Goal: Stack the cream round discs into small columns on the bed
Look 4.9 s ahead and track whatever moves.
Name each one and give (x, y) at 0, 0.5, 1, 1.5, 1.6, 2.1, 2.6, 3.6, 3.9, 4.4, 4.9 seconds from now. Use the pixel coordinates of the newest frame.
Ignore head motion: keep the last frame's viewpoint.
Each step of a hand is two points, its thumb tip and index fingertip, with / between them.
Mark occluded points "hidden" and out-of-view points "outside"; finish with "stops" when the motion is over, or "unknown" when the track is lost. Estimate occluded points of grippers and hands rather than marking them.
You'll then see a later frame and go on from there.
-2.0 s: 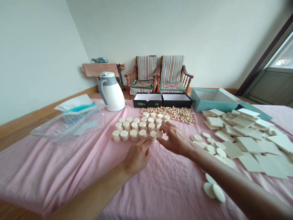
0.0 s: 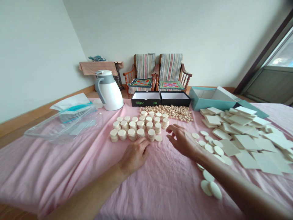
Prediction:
cream round disc: (195, 136) (193, 136) (190, 135) (181, 136) (176, 140) (180, 145) (169, 143) (158, 137) (158, 138) (161, 138) (158, 138)
right hand: (170, 136)/(168, 133) (197, 139)/(192, 134) (188, 133)/(190, 134) (183, 136)/(179, 138) (183, 140)/(175, 141) (182, 146)/(180, 145) (173, 146)/(168, 142) (160, 139)/(157, 134) (159, 141)/(157, 134) (164, 142)/(160, 137) (160, 140)/(159, 137)

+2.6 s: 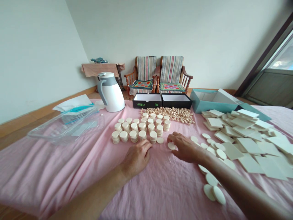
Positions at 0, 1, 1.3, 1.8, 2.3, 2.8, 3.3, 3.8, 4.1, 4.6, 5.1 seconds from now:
cream round disc: (171, 145) (160, 140) (160, 140) (162, 140) (160, 140) (160, 140) (161, 141) (161, 141) (161, 141) hidden hidden
cream round disc: hidden (194, 139) (194, 139) (194, 139) (194, 139) (194, 139) (193, 139) (179, 140) (175, 139) (160, 141) (161, 139)
right hand: (174, 148)/(169, 144) (161, 142)/(159, 136) (161, 143)/(158, 137) (166, 144)/(162, 139) (162, 142)/(160, 139) (165, 144)/(161, 139) (194, 138)/(193, 138) (182, 143)/(177, 138) (177, 142)/(173, 138) (163, 144)/(159, 139) (163, 141)/(161, 138)

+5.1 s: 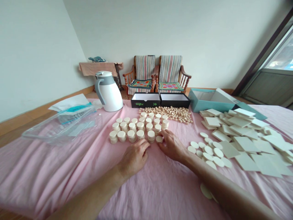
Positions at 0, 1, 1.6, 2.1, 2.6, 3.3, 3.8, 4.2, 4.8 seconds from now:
cream round disc: hidden (171, 138) (160, 137) stops
bunch of cream round discs: (209, 154) (209, 154) (209, 154) (209, 154) (215, 168) (205, 143) (194, 142) (184, 142) (185, 145)
left hand: (145, 151)/(153, 148) (146, 151)/(153, 148) (146, 151)/(153, 148) (156, 153)/(161, 153) (219, 207)/(229, 191) (192, 148)/(192, 146) (178, 155)/(181, 150) (173, 154)/(177, 151) (174, 156)/(178, 150)
right hand: (161, 141)/(159, 138) (175, 142)/(173, 138) (175, 132)/(176, 133) (213, 127)/(212, 130) (215, 126)/(214, 130) (217, 126)/(214, 127) (217, 150)/(206, 138) (196, 142)/(188, 135) (203, 140)/(192, 132)

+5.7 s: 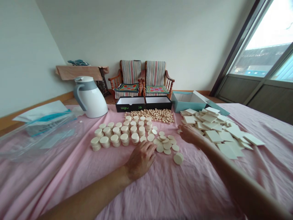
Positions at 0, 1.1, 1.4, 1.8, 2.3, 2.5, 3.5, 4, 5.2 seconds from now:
cream round disc: (151, 137) (145, 138) (144, 139) hidden hidden hidden hidden hidden hidden
cream round disc: hidden (151, 137) (151, 137) (152, 137) (150, 134) (142, 132) (143, 149) (143, 141) hidden
left hand: (155, 155)/(159, 150) (145, 141)/(148, 136) (142, 142)/(147, 138) (151, 140)/(154, 140) (150, 137)/(152, 136) (145, 135)/(145, 133) (143, 152)/(144, 152) (143, 146)/(146, 136) (157, 136)/(162, 135)
right hand: (182, 132)/(178, 131) (172, 133)/(166, 133) (171, 133)/(166, 134) (171, 133)/(166, 134) (170, 134)/(166, 134) (170, 134)/(165, 134) (169, 134)/(165, 134) (169, 134)/(165, 135) (172, 133)/(166, 133)

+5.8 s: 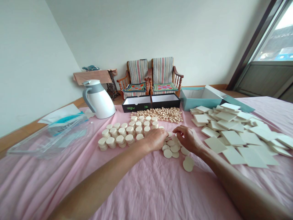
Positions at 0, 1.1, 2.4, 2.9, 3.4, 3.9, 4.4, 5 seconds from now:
cream round disc: hidden (163, 139) (148, 138) (149, 138) hidden hidden hidden hidden
cream round disc: hidden hidden (156, 137) (156, 137) (151, 135) (146, 133) (148, 136) (148, 138)
left hand: (162, 139)/(166, 141) (158, 140)/(163, 142) (149, 140)/(148, 138) (154, 141)/(152, 136) (159, 137)/(160, 138) (148, 135)/(149, 133) (151, 139)/(150, 134) (153, 167)/(156, 170)
right hand: (179, 134)/(173, 134) (179, 135)/(173, 135) (178, 135)/(173, 135) (178, 135)/(173, 135) (178, 135)/(173, 135) (178, 135)/(173, 136) (178, 135)/(173, 135) (172, 139)/(167, 136)

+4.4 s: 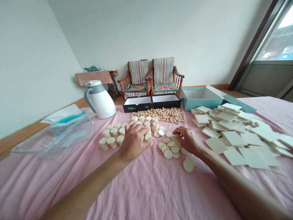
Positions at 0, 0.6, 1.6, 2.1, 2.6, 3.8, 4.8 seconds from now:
left hand: (151, 139)/(150, 135) (153, 167)/(156, 170) (146, 161)/(151, 163) (141, 154)/(145, 154) (141, 155)/(146, 155) (124, 159)/(131, 152) (127, 159)/(129, 153)
right hand: (179, 135)/(173, 135) (172, 140)/(167, 136) (170, 142)/(167, 143) (163, 134)/(159, 130) (164, 134)/(160, 136) (183, 134)/(180, 135) (164, 162)/(162, 160)

